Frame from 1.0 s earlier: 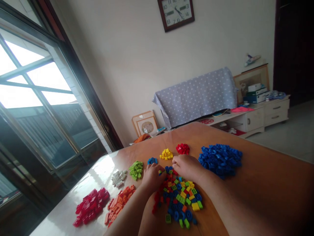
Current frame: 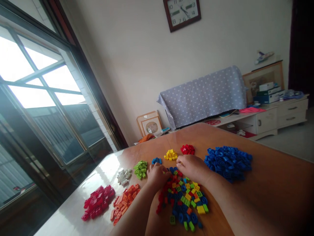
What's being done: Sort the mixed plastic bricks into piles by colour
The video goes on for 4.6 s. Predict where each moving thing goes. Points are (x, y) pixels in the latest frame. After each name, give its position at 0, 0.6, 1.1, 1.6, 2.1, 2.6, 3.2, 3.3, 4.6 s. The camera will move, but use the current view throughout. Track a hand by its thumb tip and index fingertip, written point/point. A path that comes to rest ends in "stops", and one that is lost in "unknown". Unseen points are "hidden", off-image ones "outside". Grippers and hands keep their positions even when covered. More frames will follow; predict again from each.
left hand: (170, 174)/(168, 174) (140, 163)/(139, 167) (153, 167)/(155, 166) (165, 173)/(164, 173) (142, 167)/(141, 166) (138, 164)/(138, 162) (161, 172)/(166, 172) (159, 172)/(167, 172) (157, 171)/(163, 174)
right hand: (179, 164)/(181, 167) (179, 164)/(181, 168) (179, 165)/(181, 167) (179, 164)/(180, 168) (179, 165)/(180, 168) (183, 164)/(181, 165) (183, 175)/(180, 176) (181, 172)/(178, 174) (188, 169)/(185, 169)

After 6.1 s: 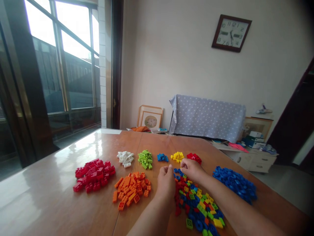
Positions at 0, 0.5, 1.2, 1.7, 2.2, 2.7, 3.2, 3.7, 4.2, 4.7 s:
heap of mixed-colour bricks: (197, 202) (197, 202) (197, 202) (190, 195) (192, 192) (191, 196) (191, 195) (195, 201) (191, 198) (191, 207)

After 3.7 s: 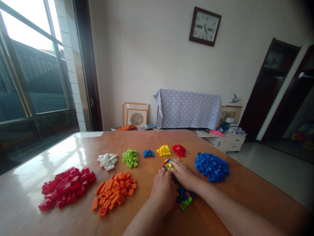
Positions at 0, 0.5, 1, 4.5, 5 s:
heap of mixed-colour bricks: (180, 189) (175, 187) (174, 197) stops
left hand: (171, 183)/(172, 173) (161, 164)/(163, 165) (154, 158)/(159, 162) (162, 162)/(165, 175) unknown
right hand: (173, 169)/(170, 162) (171, 164)/(169, 159) (170, 167)/(165, 162) (148, 159)/(142, 160) unknown

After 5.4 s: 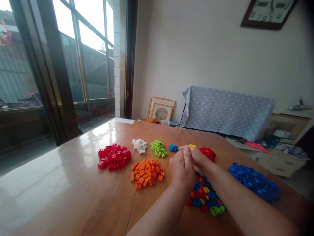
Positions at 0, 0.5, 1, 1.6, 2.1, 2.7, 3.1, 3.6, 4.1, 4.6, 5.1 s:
heap of mixed-colour bricks: (204, 194) (209, 190) (215, 189) (209, 187) (209, 187) (209, 187) (209, 187) (209, 187) (209, 187) (207, 192) (211, 190)
small yellow brick: hidden hidden (217, 186) (212, 178) (200, 156) hidden hidden hidden hidden hidden hidden
left hand: (188, 150)/(193, 161) (197, 166)/(197, 170) (197, 177)/(200, 179) (198, 177)/(200, 179) (192, 172)/(195, 173) (184, 159)/(184, 157) (184, 159)/(185, 158) (184, 158)/(184, 157) (183, 159)/(185, 157) (188, 162)/(188, 158) (196, 175)/(191, 163)

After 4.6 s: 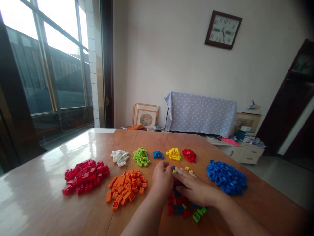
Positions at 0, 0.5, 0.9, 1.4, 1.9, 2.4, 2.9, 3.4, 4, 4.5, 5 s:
heap of mixed-colour bricks: (186, 198) (191, 194) (192, 195) (189, 196) stops
left hand: (170, 168)/(170, 164) (178, 181)/(173, 169) (179, 180)/(173, 165) (179, 186)/(175, 167) (182, 171)/(179, 171) (155, 167)/(155, 168) (143, 159)/(144, 160) (156, 167)/(158, 167) (167, 173)/(164, 167) (179, 181)/(180, 178) (203, 200)/(205, 197)
right hand: (179, 189)/(172, 173) (195, 170)/(187, 161) (191, 168)/(186, 164) (183, 174)/(182, 175) (184, 176)/(180, 175) (186, 171)/(183, 165) (192, 165)/(189, 161) (197, 166)/(193, 164) (197, 165)/(193, 163) (197, 171)/(196, 174) (197, 180)/(196, 182)

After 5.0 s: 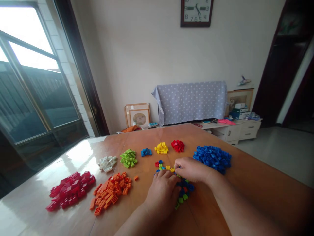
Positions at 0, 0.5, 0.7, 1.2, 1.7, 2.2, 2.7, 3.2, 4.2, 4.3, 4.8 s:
small blue brick: hidden hidden (171, 170) (193, 166) hidden hidden hidden hidden hidden hidden hidden
left hand: (180, 189)/(183, 185) (168, 173)/(169, 171) (169, 173)/(167, 165) (166, 170)/(166, 167) (166, 170)/(166, 167) (162, 167)/(163, 165) (162, 167)/(162, 166) (156, 163)/(156, 161) stops
right hand: (178, 170)/(178, 173) (169, 169)/(170, 172) (172, 169)/(172, 169) (192, 162)/(194, 164) (189, 160)/(189, 163) (189, 158)/(188, 160) (188, 161)/(191, 168) (183, 165)/(186, 169) (183, 160)/(180, 160) (187, 158)/(186, 160) (188, 157)/(185, 154)

